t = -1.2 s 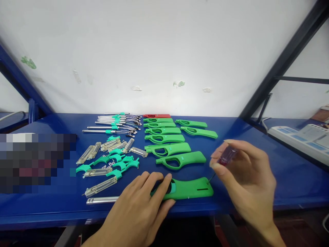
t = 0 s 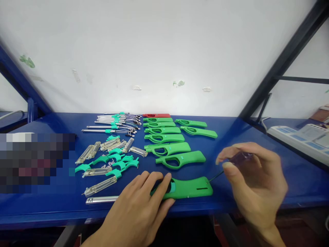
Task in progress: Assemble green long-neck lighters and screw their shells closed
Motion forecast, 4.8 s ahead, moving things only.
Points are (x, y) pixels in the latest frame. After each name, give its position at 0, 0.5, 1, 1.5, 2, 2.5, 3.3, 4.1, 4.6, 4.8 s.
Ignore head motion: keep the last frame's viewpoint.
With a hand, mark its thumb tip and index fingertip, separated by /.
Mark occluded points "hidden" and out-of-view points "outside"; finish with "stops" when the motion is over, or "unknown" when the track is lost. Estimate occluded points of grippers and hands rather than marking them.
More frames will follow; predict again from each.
purple-handled screwdriver: (232, 162) (228, 158) (232, 162) (234, 158) (231, 158) (233, 159) (226, 181) (219, 226) (218, 211) (218, 207)
metal lighter neck with teal collar and igniter: (105, 200) (105, 200) (105, 200) (105, 200) (105, 200) (105, 200) (105, 199) (124, 197) stops
left hand: (172, 198)/(172, 176) (172, 197)/(172, 175) (171, 198)/(172, 176) (172, 197)/(173, 176) (172, 198)/(173, 176) (172, 198)/(173, 177) (172, 198)/(173, 176) (178, 219)/(184, 201) (116, 163)/(120, 166) (97, 157)/(99, 162)
right hand: (221, 162)/(237, 146) (227, 161)/(236, 140) (225, 163)/(239, 146) (223, 164)/(247, 144) (227, 163)/(243, 141) (235, 165)/(247, 142) (208, 177)/(208, 186) (192, 202)/(188, 215) unknown

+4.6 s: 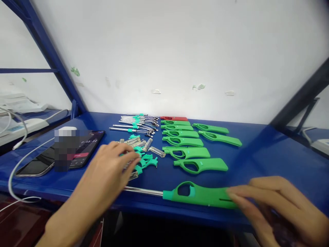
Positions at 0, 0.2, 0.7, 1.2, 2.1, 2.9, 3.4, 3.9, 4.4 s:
purple-handled screwdriver: (245, 224) (244, 220) (242, 211) (264, 222) hidden (241, 222) (220, 221) (292, 200) (282, 211)
green lighter top shell half: (205, 196) (205, 196) (203, 195) (216, 197) (223, 212) (211, 201) (206, 199) (265, 175) (266, 175)
green lighter bottom shell half: hidden hidden hidden hidden (224, 221) hidden hidden (211, 200) (214, 200)
metal lighter neck with teal collar and igniter: (145, 191) (145, 191) (164, 196) (121, 191) hidden (169, 190) (168, 189) (174, 188) (137, 186)
teal lighter trigger: (192, 191) (192, 191) (191, 191) (199, 192) hidden (200, 198) stops
left hand: (139, 159)/(142, 162) (123, 152)/(123, 156) (166, 199)/(172, 186) (177, 200)/(177, 187) (173, 221)/(165, 224) (170, 195)/(172, 192) (172, 192)/(175, 191) (170, 190)/(175, 190) (188, 190)/(196, 193)

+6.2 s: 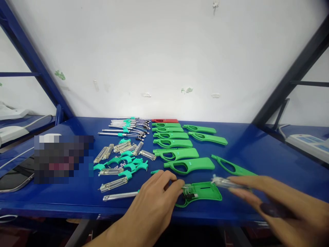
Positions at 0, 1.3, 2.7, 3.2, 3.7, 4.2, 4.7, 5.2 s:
purple-handled screwdriver: (275, 210) (239, 213) (244, 199) (233, 204) stops
green lighter bottom shell half: (198, 193) (190, 194) stops
metal lighter neck with teal collar and igniter: (126, 196) (157, 191) (157, 191) (161, 189) (160, 189) (149, 191) (152, 186) (147, 184)
clear lighter gas tank: (227, 183) (204, 191) (95, 154) stops
left hand: (177, 187)/(186, 186) (151, 174)/(158, 172) (89, 152)/(87, 163) (142, 197)/(161, 191) (106, 212)/(157, 188) (120, 216)/(160, 189) (123, 214)/(171, 180) (118, 212)/(163, 182)
right hand: (237, 191)/(231, 179) (206, 196)/(208, 194) (221, 187)/(211, 181) (204, 199)/(199, 185) (204, 198)/(198, 185) (205, 197)/(197, 186) (203, 196)/(198, 184) (203, 195)/(197, 184)

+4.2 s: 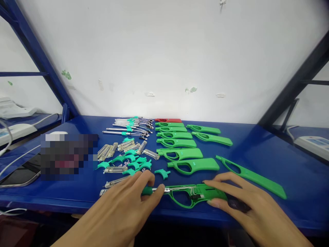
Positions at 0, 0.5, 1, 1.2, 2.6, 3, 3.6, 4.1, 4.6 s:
purple-handled screwdriver: (237, 204) (237, 204) (236, 204) (236, 204) hidden hidden (294, 171) (248, 157) (252, 155)
green lighter top shell half: (251, 176) (251, 176) (251, 176) (251, 176) (251, 176) (252, 167) (252, 158) (225, 151) (229, 150)
green lighter bottom shell half: (196, 194) (197, 193) (196, 193) (193, 192) hidden (226, 154) stops
metal lighter neck with teal collar and igniter: (153, 190) (156, 185) (152, 183) (147, 151) (129, 123) stops
left hand: (124, 213)/(164, 188) (127, 212)/(175, 179) (122, 209)/(167, 181) (115, 172)/(143, 152) (126, 128)/(123, 122) (126, 130)/(124, 124) (125, 124)/(122, 119) (127, 123)/(124, 118) (129, 123)/(125, 121)

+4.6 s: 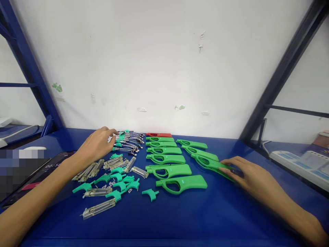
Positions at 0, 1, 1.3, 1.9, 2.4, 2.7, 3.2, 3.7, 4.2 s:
purple-handled screwdriver: (236, 171) (214, 203) (203, 217) (208, 222) (208, 222) (208, 222) (210, 221) (221, 213) (219, 213)
metal lighter neck with teal collar and igniter: (118, 138) (103, 146) stops

